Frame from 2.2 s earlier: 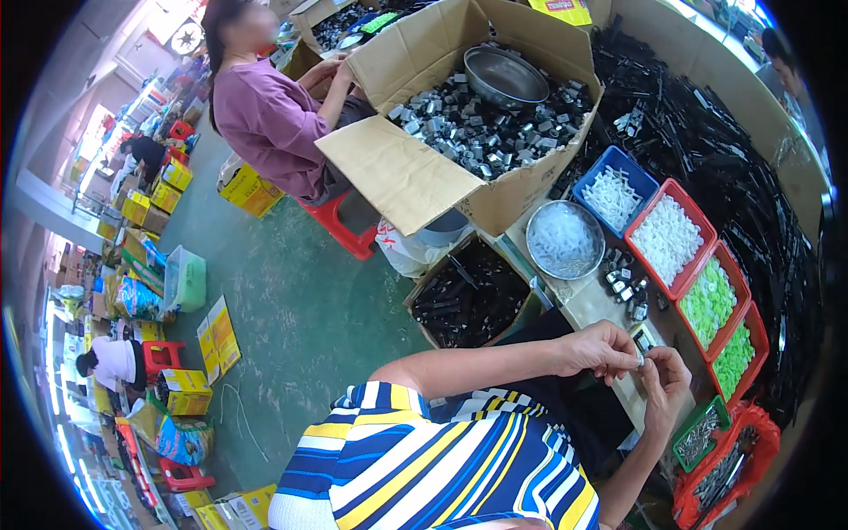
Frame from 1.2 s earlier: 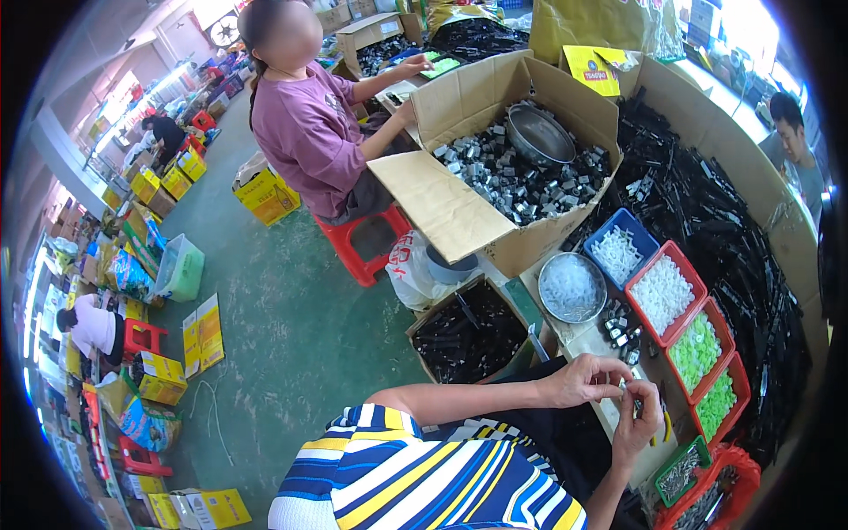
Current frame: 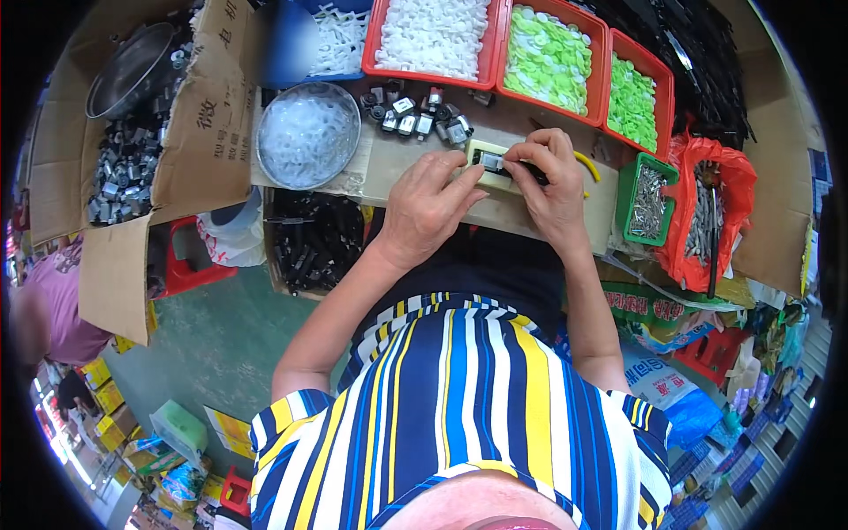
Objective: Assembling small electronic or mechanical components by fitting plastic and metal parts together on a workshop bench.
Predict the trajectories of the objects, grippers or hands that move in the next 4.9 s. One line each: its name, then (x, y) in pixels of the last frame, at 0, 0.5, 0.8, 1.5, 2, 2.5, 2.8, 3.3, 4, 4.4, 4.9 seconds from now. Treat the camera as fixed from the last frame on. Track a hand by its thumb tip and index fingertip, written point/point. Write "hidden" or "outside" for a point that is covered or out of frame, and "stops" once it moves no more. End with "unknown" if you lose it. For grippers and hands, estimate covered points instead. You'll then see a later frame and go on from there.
left hand: (477, 196)/(479, 169) (494, 201)/(504, 172) (492, 203)/(500, 173) (492, 202)/(502, 173) (491, 195)/(500, 168) (487, 201)/(494, 179) (494, 194)/(497, 172) (525, 134)/(523, 116) (520, 66)/(521, 60) (523, 55)/(519, 53) (537, 68)/(528, 63)
right hand: (510, 166)/(516, 157) (518, 170)/(523, 159) (512, 171)/(518, 162) (513, 169)/(519, 160) (514, 168)/(519, 160) (576, 187)/(583, 181) (614, 180)/(620, 176) (635, 192)/(643, 188) (645, 189)/(649, 189) (643, 187)/(645, 183) (649, 197)/(654, 193)

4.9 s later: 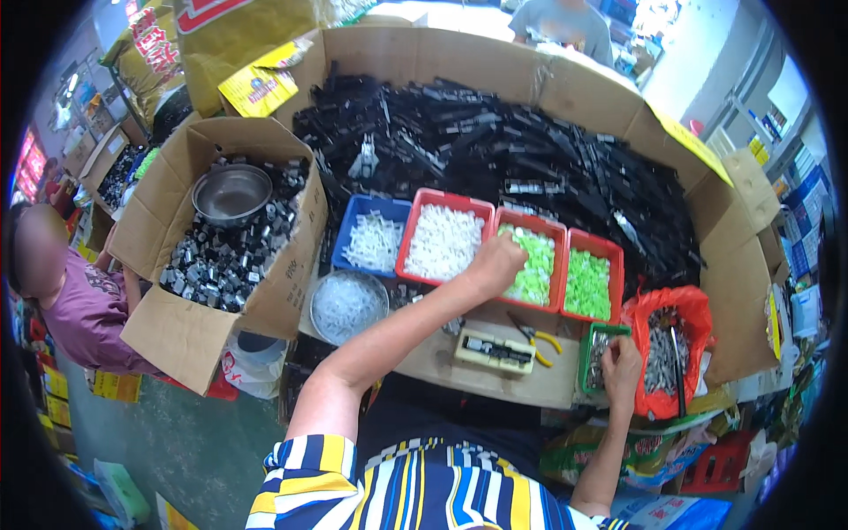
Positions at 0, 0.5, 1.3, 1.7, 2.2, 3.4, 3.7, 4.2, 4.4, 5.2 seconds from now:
pale green plastic gear: hidden (518, 297) (512, 325) (516, 340) (512, 335) (495, 342) (494, 342) (493, 344) (492, 340) hidden
thin metal pin: hidden hidden hidden (547, 348) (517, 340) (495, 344) (495, 344) hidden hidden hidden
left hand: (518, 265)/(512, 262) (516, 298)/(514, 293) (507, 326)/(509, 316) (511, 346)/(513, 336) (506, 341)/(507, 331) (479, 364)/(489, 353) (479, 362)/(490, 350) (479, 362)/(489, 351) (478, 359)/(487, 348) (561, 311)/(560, 308)
right hand: (611, 350)/(615, 346) (599, 328)/(601, 318) (607, 340)/(611, 339) (553, 351)/(558, 348) (520, 346)/(526, 343) (501, 344)/(505, 340) (500, 347)/(505, 342) (499, 348)/(502, 342) (500, 345)/(500, 334) (602, 356)/(605, 354)

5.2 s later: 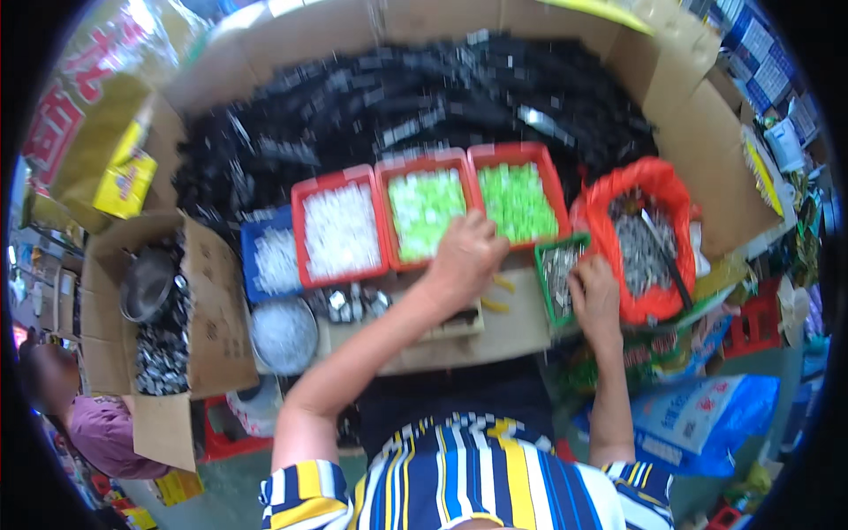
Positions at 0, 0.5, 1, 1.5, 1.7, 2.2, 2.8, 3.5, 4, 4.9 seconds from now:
bright green plastic gear: hidden hidden hidden (519, 216) (498, 236) (459, 261) (469, 278) (456, 296) (464, 301) (455, 307)
thin metal pin: hidden hidden hidden hidden (565, 269) (474, 266) (470, 280) (466, 296) (473, 297) hidden
left hand: (499, 252)/(496, 250) (517, 219)/(515, 217) (512, 214)/(512, 212) (516, 218)/(512, 223) (485, 231)/(490, 235) (446, 248)/(458, 251) (459, 265)/(468, 262) (447, 279)/(458, 277) (452, 289)/(462, 285) (466, 311)/(466, 290)
right hand: (573, 279)/(577, 274) (566, 274)/(570, 271) (568, 274)/(570, 268) (575, 267)/(578, 261) (555, 267)/(558, 261) (486, 272)/(490, 265) (481, 287)/(485, 278) (470, 298)/(471, 296) (470, 302)/(473, 293) (469, 308)/(472, 300)

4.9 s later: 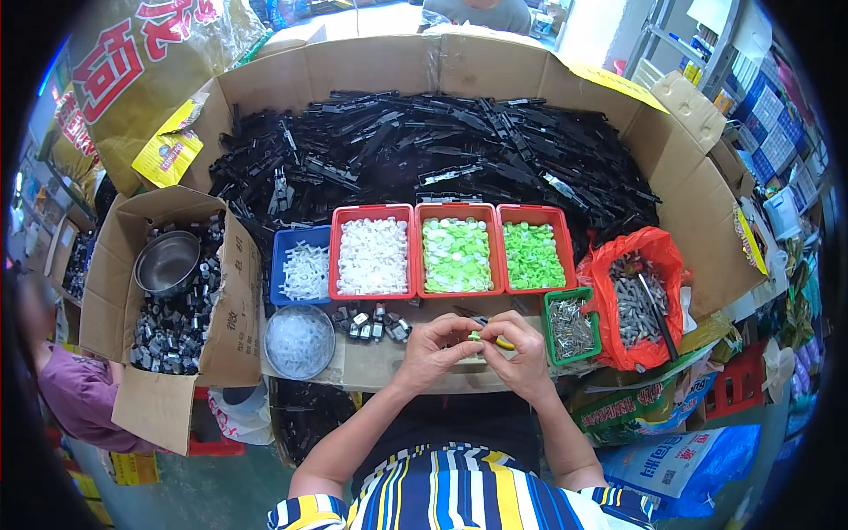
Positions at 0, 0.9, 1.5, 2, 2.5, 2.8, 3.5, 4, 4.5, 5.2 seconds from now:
bright green plastic gear: (476, 338) (469, 341) (452, 350) stops
white plastic plunger rod: hidden hidden hidden hidden hidden hidden hidden (308, 245) (295, 277) (305, 314)
left hand: (479, 345)/(481, 328) (450, 357)/(444, 336) (447, 374)/(450, 358) (449, 372)/(454, 357) (440, 374)/(444, 355) (432, 364)/(433, 345) (300, 241)/(298, 240) (301, 246)/(298, 243) (292, 280)/(293, 270) (300, 317)/(296, 311)
right hand: (483, 343)/(487, 336) (480, 341)/(482, 337) (462, 351)/(463, 346) (466, 353)/(461, 344) (538, 331)/(535, 317) (633, 319)/(632, 303) (637, 305)/(640, 299) (639, 303)/(641, 298) (635, 290)/(636, 284) (626, 289)/(626, 276)

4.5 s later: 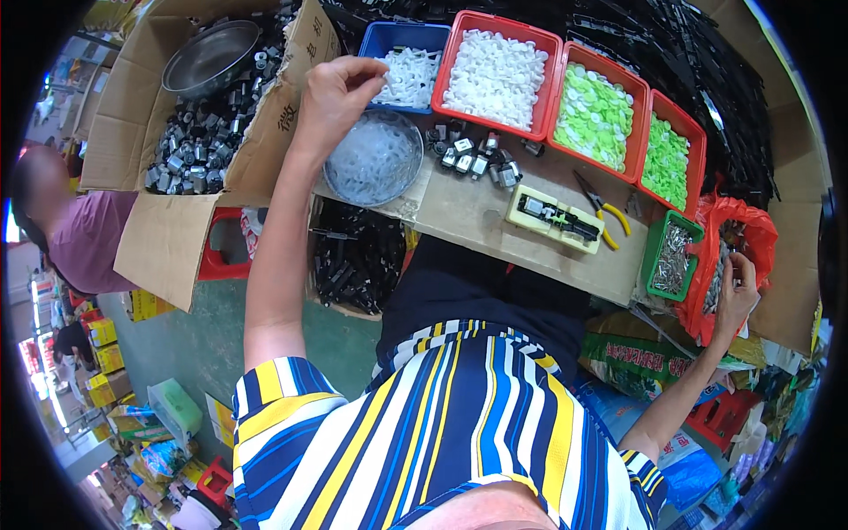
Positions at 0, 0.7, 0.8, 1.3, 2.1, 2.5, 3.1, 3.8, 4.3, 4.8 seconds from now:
white plastic plunger rod: (386, 77) (392, 121) (409, 126) (511, 149) (554, 183) (561, 191) (568, 202) (573, 220) (563, 218) hidden
gray plastic cylinder: hidden hidden (706, 237) (593, 204) (589, 205) (591, 212) (593, 220) (599, 235) (586, 229) (584, 227)
left hand: (381, 80)/(385, 68) (383, 125)/(380, 116) (397, 125)/(395, 118) (495, 147)/(494, 134) (539, 181)/(539, 170) (555, 188)/(557, 184) (562, 202)/(563, 182) (560, 224)/(564, 210) (545, 221)/(553, 205) (561, 224)/(565, 215)
right hand: (731, 261)/(734, 256) (733, 256)/(739, 243) (710, 239)/(715, 220) (593, 204)/(589, 190) (579, 211)/(584, 197) (583, 221)/(594, 204) (608, 225)/(597, 215) (609, 243)/(608, 232) (594, 236)/(594, 229) (588, 235)/(596, 233)

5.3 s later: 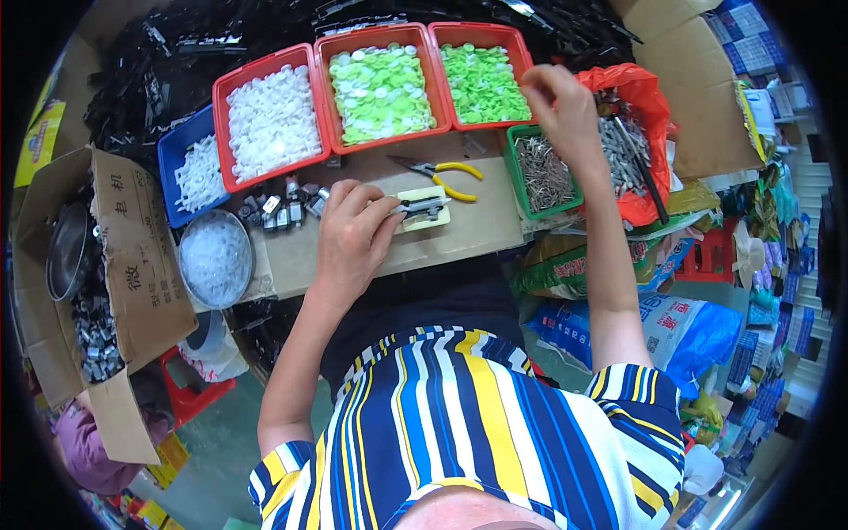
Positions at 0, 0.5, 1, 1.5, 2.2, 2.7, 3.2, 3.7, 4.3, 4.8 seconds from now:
black plastic housing cover: hidden hidden (425, 176) (398, 205) (400, 208) (417, 205) stops
small yellow-faced mallet: (643, 168) (643, 168) (643, 168) (643, 168) (643, 168) (633, 143) (580, 151) (514, 198) (457, 207) (408, 202)
left hand: (395, 218)/(393, 205) (401, 214)/(399, 200) (397, 194)/(407, 176) (337, 188)/(339, 176) (368, 213)/(357, 192) (431, 254)/(402, 188) (422, 251)/(396, 195) (427, 246)/(400, 193) (428, 247)/(405, 198) (429, 257)/(420, 219)
right hand: (528, 89)/(528, 78) (564, 83)/(558, 70) (432, 229)/(412, 209) (423, 214)/(416, 188) (413, 223)/(410, 188) (636, 150)/(644, 138) (580, 180)/(582, 178) (517, 228)/(516, 198) (486, 230)/(477, 199) (443, 222)/(422, 186)

